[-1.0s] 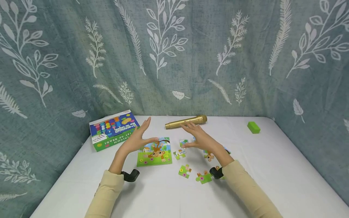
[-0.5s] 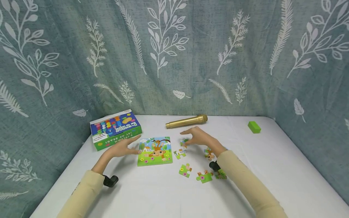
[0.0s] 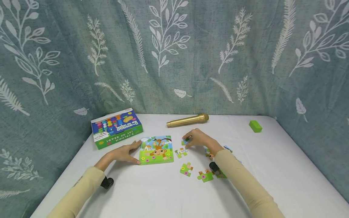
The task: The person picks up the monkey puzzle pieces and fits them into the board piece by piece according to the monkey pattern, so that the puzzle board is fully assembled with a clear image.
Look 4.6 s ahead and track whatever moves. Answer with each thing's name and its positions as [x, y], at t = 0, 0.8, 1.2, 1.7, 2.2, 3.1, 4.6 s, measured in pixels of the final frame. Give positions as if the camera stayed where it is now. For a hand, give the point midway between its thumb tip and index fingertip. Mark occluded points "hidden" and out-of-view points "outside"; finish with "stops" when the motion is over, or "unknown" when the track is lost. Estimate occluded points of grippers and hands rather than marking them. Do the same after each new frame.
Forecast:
puzzle piece with sky and cloud: [186, 141] [169, 140] [152, 141] [148, 141] stops
right hand: [187, 142] [171, 140] [158, 143] [152, 145] [150, 144] [170, 137] [204, 139]

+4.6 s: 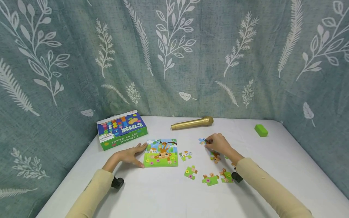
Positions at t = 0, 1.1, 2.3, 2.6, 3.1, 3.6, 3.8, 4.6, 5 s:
puzzle piece with branch and monkey tail: [205, 142] [184, 139] [160, 143] stops
right hand: [208, 142] [190, 139] [167, 145] [166, 145] [166, 145] [174, 141] [178, 140] [203, 143] [221, 145]

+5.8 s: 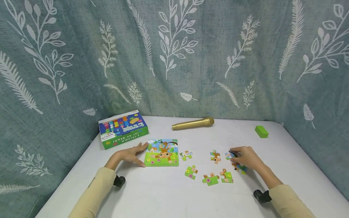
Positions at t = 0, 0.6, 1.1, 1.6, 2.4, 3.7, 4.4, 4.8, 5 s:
blue puzzle piece with dark branch: [232, 155] [229, 152] [214, 146] [200, 141] [178, 143] [173, 144] stops
right hand: [232, 153] [230, 150] [215, 143] [202, 140] [182, 142] [174, 144] [181, 143] [188, 148] [191, 152]

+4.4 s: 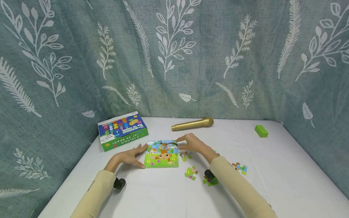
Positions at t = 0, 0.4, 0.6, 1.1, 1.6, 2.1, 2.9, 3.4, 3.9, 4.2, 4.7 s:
puzzle piece with white house: [186, 156] [186, 156] [186, 156] [186, 156] [185, 155] [174, 152] [156, 154] [153, 153] stops
right hand: [181, 144] [188, 149] [190, 152] [191, 155] [191, 154] [181, 151] [165, 152] [160, 152] stops

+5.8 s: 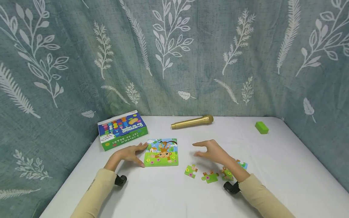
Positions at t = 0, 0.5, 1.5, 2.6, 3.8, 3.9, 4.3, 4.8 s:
puzzle piece with monkey body and face: [215, 154] [215, 154] [213, 154] [183, 151] [168, 152] stops
right hand: [197, 149] [213, 153] [214, 151] [186, 148] [170, 152] stops

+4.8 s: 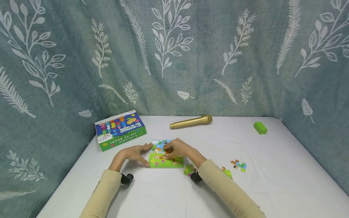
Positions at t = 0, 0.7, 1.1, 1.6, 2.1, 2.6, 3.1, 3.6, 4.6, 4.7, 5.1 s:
puzzle piece with monkey eye and ear: [239, 165] [239, 165] [239, 165] [239, 165] [239, 166] [239, 166] [235, 160] [216, 153] [186, 149] [184, 149] [179, 151]
right hand: [168, 152] [187, 147] [212, 151] [232, 154] [242, 165] [242, 165] [239, 161] [221, 154] [191, 149] [190, 149] [185, 152]

